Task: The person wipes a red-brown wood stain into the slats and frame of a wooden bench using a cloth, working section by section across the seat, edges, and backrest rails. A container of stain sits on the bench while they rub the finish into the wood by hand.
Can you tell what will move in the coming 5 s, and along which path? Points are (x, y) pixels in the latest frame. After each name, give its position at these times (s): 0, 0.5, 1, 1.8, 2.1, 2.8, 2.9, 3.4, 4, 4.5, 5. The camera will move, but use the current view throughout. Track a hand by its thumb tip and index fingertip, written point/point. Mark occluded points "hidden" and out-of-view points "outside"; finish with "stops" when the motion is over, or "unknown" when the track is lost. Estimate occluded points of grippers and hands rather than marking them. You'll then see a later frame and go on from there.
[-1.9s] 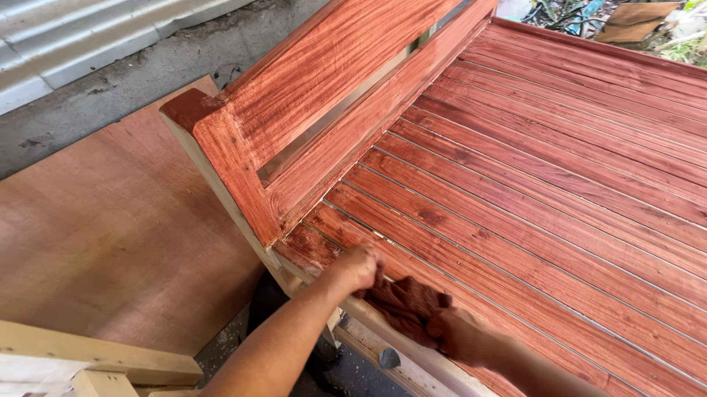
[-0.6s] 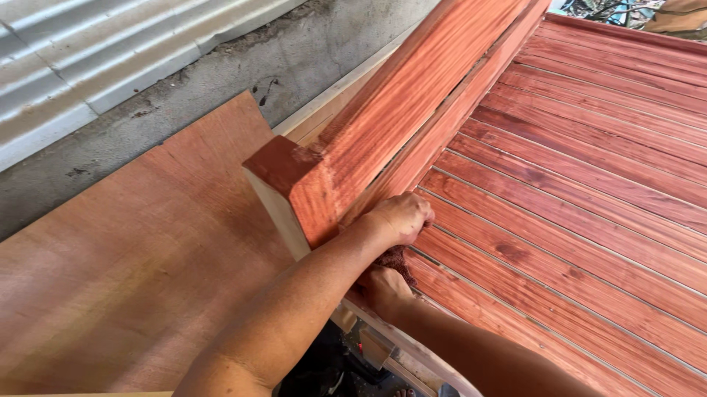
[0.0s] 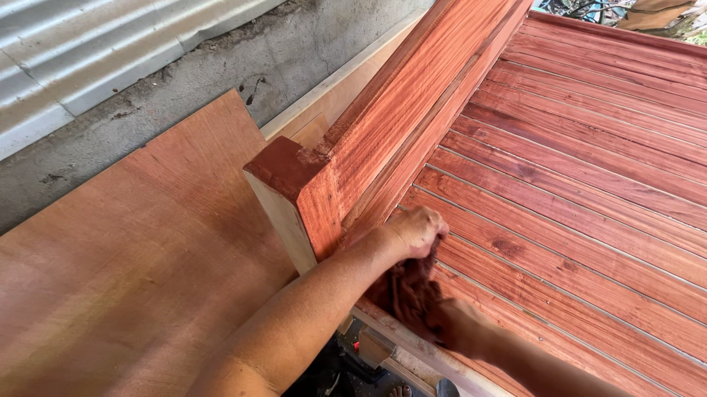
dark red-brown staining cloth: (411, 293) (390, 291) (411, 281) (406, 275) (419, 283) (398, 273) (403, 279) (452, 303) (529, 341) outside (558, 383)
left hand: (430, 237)/(445, 236) (438, 224)/(448, 227) (430, 225)/(438, 229) (429, 222)/(442, 221) (437, 227)/(448, 228) (422, 220)/(432, 222) (426, 225)/(433, 226) (461, 247)/(471, 250) (528, 281)/(539, 284) (586, 365)/(592, 367) (516, 337)/(520, 342)
right hand: (430, 333)/(439, 333) (390, 294)/(386, 289) (428, 301)/(430, 297) (411, 288)/(412, 286) (434, 304)/(435, 302) (396, 278)/(398, 278) (408, 287)/(410, 283) (475, 327)/(476, 324) outside/(592, 394) outside outside

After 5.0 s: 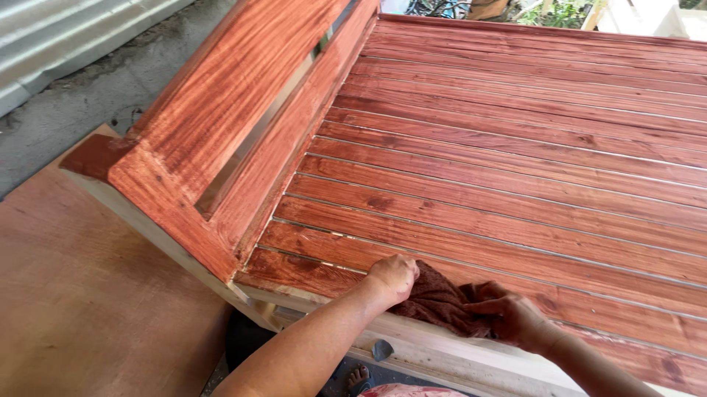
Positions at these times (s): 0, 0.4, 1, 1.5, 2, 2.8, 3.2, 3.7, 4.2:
dark red-brown staining cloth: (442, 302) (368, 284) (320, 259) (304, 270) (306, 274) (387, 281) (491, 298) (547, 312) (469, 282)
left hand: (407, 277)/(412, 281) (340, 251)/(340, 255) (291, 248)/(291, 243) (293, 258)/(295, 253) (287, 261)/(290, 255) (370, 269)/(377, 247) (478, 254)/(480, 260) (495, 278)/(492, 286) (439, 239)/(440, 239)
right hand: (480, 321)/(463, 305) (402, 299)/(384, 288) (354, 239)/(341, 234) (287, 234)/(279, 228) (295, 245)/(291, 241) (431, 270)/(425, 264) (567, 307)/(556, 298) (614, 356)/(604, 342) (498, 329)/(494, 328)

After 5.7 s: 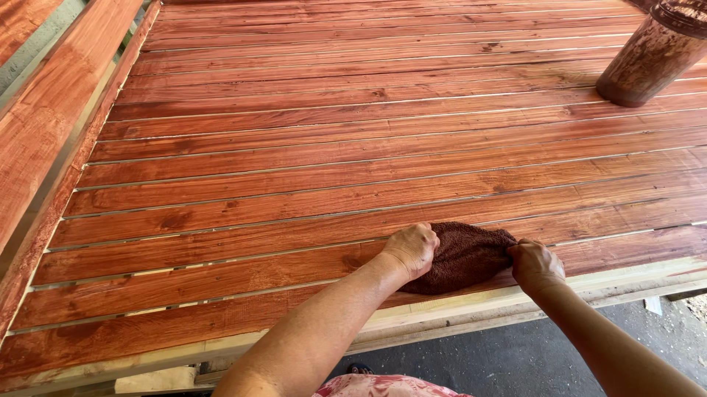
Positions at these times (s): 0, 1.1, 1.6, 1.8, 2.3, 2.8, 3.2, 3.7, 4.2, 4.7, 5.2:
dark red-brown staining cloth: (464, 257) (263, 278) (238, 275) (227, 274) (258, 291) (216, 218) (203, 272) (219, 262) (218, 249) (142, 270) (74, 286)
left hand: (424, 248)/(429, 256) (202, 268)/(209, 256) (307, 253)/(309, 240) (288, 269)/(294, 254) (288, 259)/(292, 243) (179, 183)/(226, 189) (179, 206)/(200, 233) (228, 228)/(193, 207) (265, 260)/(248, 231) (158, 295)/(174, 268) (69, 331)/(61, 282)
right hand: (518, 256)/(508, 259) (328, 281)/(317, 276) (317, 279)/(317, 263) (311, 275)/(310, 267) (271, 270)/(275, 260) (203, 196)/(200, 189) (171, 269)/(163, 229) (248, 243)/(264, 204) (307, 237)/(312, 222) (271, 241)/(273, 233) (274, 248)/(273, 241)

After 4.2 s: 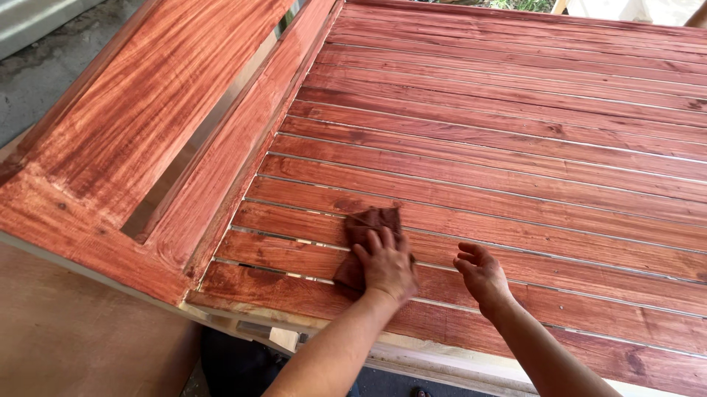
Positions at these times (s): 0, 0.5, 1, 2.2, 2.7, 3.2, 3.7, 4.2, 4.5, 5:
dark red-brown staining cloth: (372, 245) (300, 241) (248, 238) (371, 271) (352, 261) (254, 246) (379, 272) (264, 235) (323, 234) (279, 222)
left hand: (415, 270)/(404, 236) (309, 268)/(323, 248) (235, 275)/(241, 231) (426, 307)/(373, 251) (371, 290)/(353, 254) (260, 269)/(257, 254) (381, 318)/(388, 289) (264, 258)/(261, 245) (342, 274)/(345, 260) (279, 246)/(280, 232)
right hand: (455, 259)/(458, 245) (417, 252)/(416, 243) (415, 259)/(412, 250) (470, 271)/(463, 264) (439, 256)/(432, 251) (420, 255)/(414, 252) (413, 245)/(407, 242) (417, 254)/(412, 251) (417, 254)/(412, 251) (434, 257)/(429, 255)

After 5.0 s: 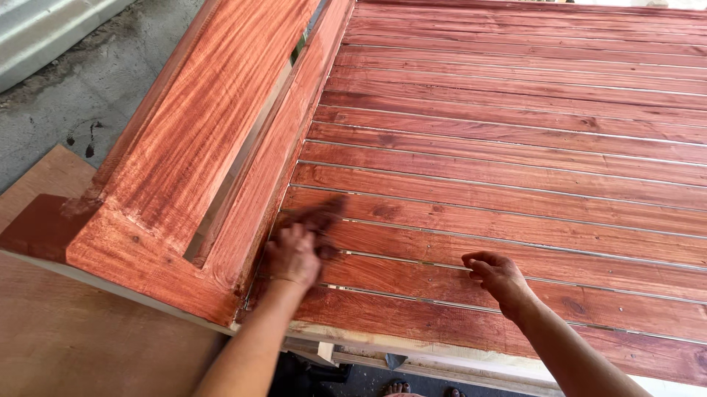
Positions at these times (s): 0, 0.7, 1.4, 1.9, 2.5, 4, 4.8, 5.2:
dark red-brown staining cloth: (309, 232) (371, 237) (668, 296) (495, 282) (263, 246) (555, 276) (672, 289) (688, 291)
left hand: (312, 256)/(310, 241) (395, 271)/(392, 265) (706, 358)/outside (495, 313)/(499, 279) (269, 269)/(263, 239) (595, 326)/(582, 280) outside/(706, 299) outside
right hand: (472, 261)/(464, 258) (531, 261)/(520, 260) (703, 290)/(685, 285) (612, 268)/(598, 267) (568, 265)/(557, 263) outside outside outside

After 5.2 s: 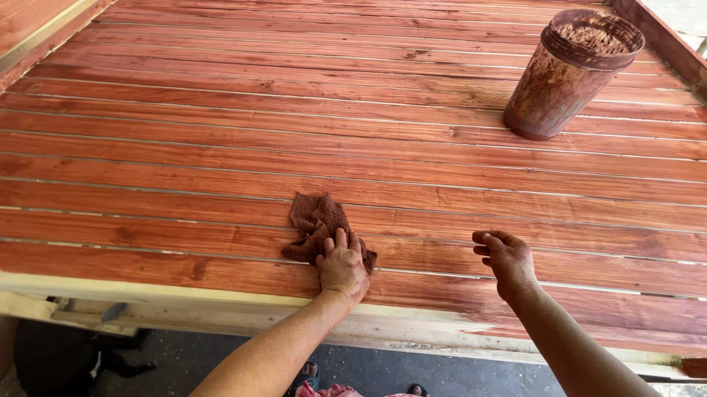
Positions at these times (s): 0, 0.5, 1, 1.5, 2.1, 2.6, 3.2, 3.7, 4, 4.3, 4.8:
dark red-brown staining cloth: (323, 229) (358, 231) (427, 235) (510, 241) (604, 248) (683, 257) outside outside outside outside outside
left hand: (358, 269)/(352, 234) (396, 277)/(387, 234) (464, 288)/(457, 243) (551, 297)/(545, 254) (654, 302)/(644, 266) outside outside outside outside outside outside
right hand: (487, 236)/(477, 235) (484, 231)/(474, 232) (514, 240)/(503, 239) (614, 260)/(599, 257) outside/(702, 276) outside outside outside outside outside outside

